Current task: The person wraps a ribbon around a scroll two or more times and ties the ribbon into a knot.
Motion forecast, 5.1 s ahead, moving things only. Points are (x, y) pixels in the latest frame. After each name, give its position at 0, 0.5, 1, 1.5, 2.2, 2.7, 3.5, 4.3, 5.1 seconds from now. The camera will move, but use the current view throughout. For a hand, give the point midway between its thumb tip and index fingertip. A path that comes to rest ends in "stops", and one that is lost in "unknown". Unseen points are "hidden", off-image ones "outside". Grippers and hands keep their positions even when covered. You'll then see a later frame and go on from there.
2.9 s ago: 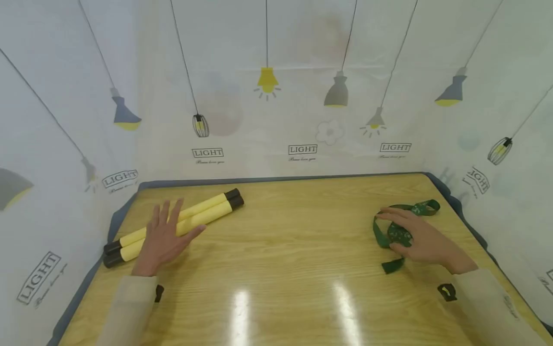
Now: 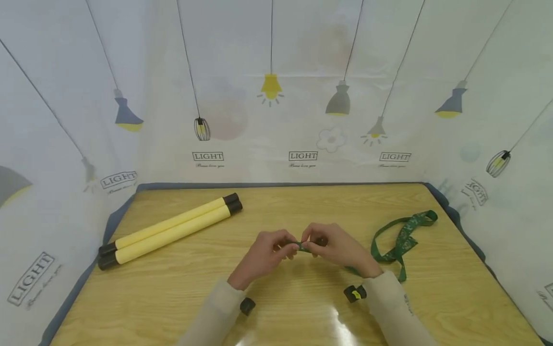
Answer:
green patterned ribbon: (401, 242) (400, 247) (396, 245) (336, 244) (342, 239) (343, 237) (339, 236) (332, 241) (325, 240)
left hand: (299, 243) (287, 243) (269, 234) (254, 229) (237, 226) (225, 228) (208, 236) (204, 245) (200, 219)
right hand: (303, 241) (310, 250) (324, 250) (338, 245) (361, 240) (374, 241) (388, 234) (380, 235) (377, 236)

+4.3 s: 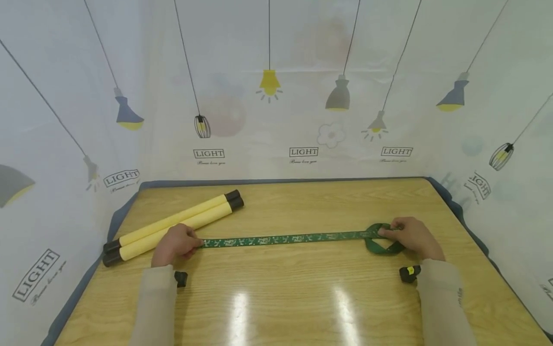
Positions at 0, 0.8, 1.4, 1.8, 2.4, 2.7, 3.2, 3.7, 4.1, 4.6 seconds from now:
yellow scroll with black end caps: (174, 224) (174, 224) (174, 224) (175, 227) (175, 227) (177, 227) (197, 231) (230, 237) (260, 241) (287, 244)
left hand: (206, 242) (202, 216) (200, 214) (198, 219) (198, 218) (200, 219) (214, 222) (243, 229) (270, 232) (293, 234)

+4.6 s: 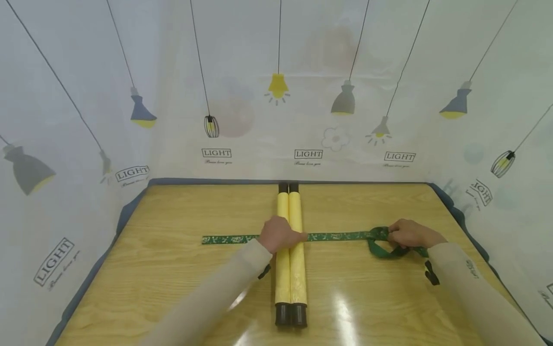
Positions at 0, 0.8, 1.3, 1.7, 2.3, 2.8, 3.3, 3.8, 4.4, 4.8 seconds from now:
green patterned ribbon: (327, 236) (327, 237) (326, 237) (326, 236) (327, 237) (325, 236) (328, 233) (325, 237) (314, 240) (313, 242)
left hand: (297, 233) (301, 238) (283, 214) (271, 223) (244, 233) (242, 234) (234, 229) (204, 219) (164, 214) (154, 219)
right hand: (388, 237) (388, 237) (388, 237) (388, 237) (389, 237) (385, 236) (394, 221) unknown

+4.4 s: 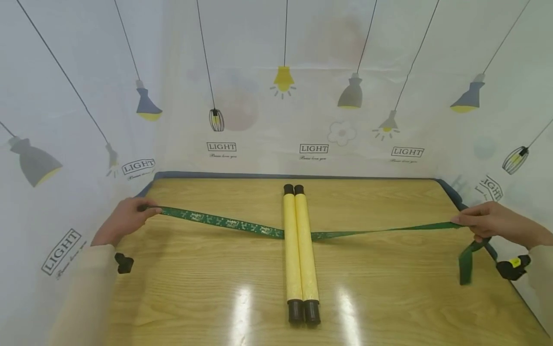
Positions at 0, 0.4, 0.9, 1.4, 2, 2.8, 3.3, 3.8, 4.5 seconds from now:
left hand: (169, 208) (160, 213) (169, 218) (220, 227) (244, 228) (249, 216) (258, 199) (269, 194) (287, 200)
right hand: (449, 222) (460, 206) (437, 201) (404, 214) (389, 234) (381, 221) (362, 206) (346, 200) (324, 194)

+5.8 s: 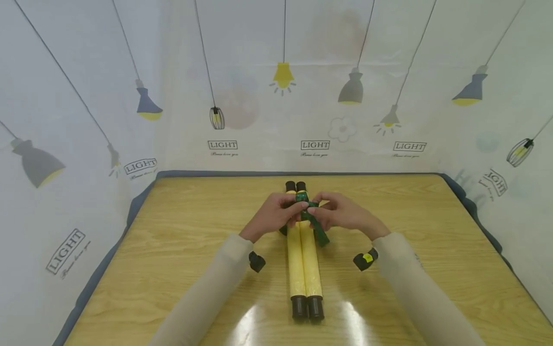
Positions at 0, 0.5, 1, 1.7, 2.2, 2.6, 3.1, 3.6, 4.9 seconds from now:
green patterned ribbon: (309, 213) (307, 211) (305, 214) (306, 208) (305, 205) (309, 206) (302, 203) (310, 208) (300, 225)
left hand: (304, 208) (296, 201) (297, 194) (300, 200) (299, 198) (295, 196) (279, 192) (253, 185) (208, 215)
right hand: (309, 208) (337, 199) (319, 232) (300, 212) (308, 208) (320, 203) (334, 202) (358, 196) (375, 217)

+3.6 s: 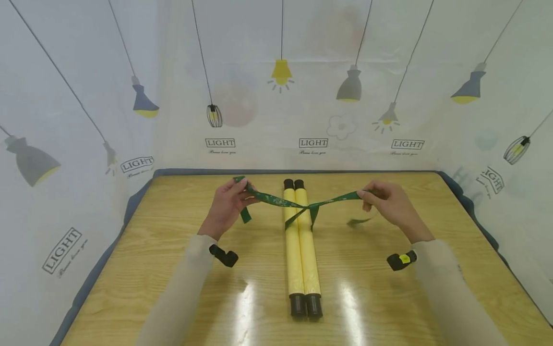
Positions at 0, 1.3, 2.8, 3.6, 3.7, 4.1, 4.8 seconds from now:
green patterned ribbon: (308, 207) (298, 223) stops
left hand: (251, 183) (206, 214) (161, 213) (259, 232) (260, 232) (263, 234) (271, 223)
right hand: (356, 194) (373, 215) (419, 213) (396, 221) (395, 220) (392, 220) (388, 202)

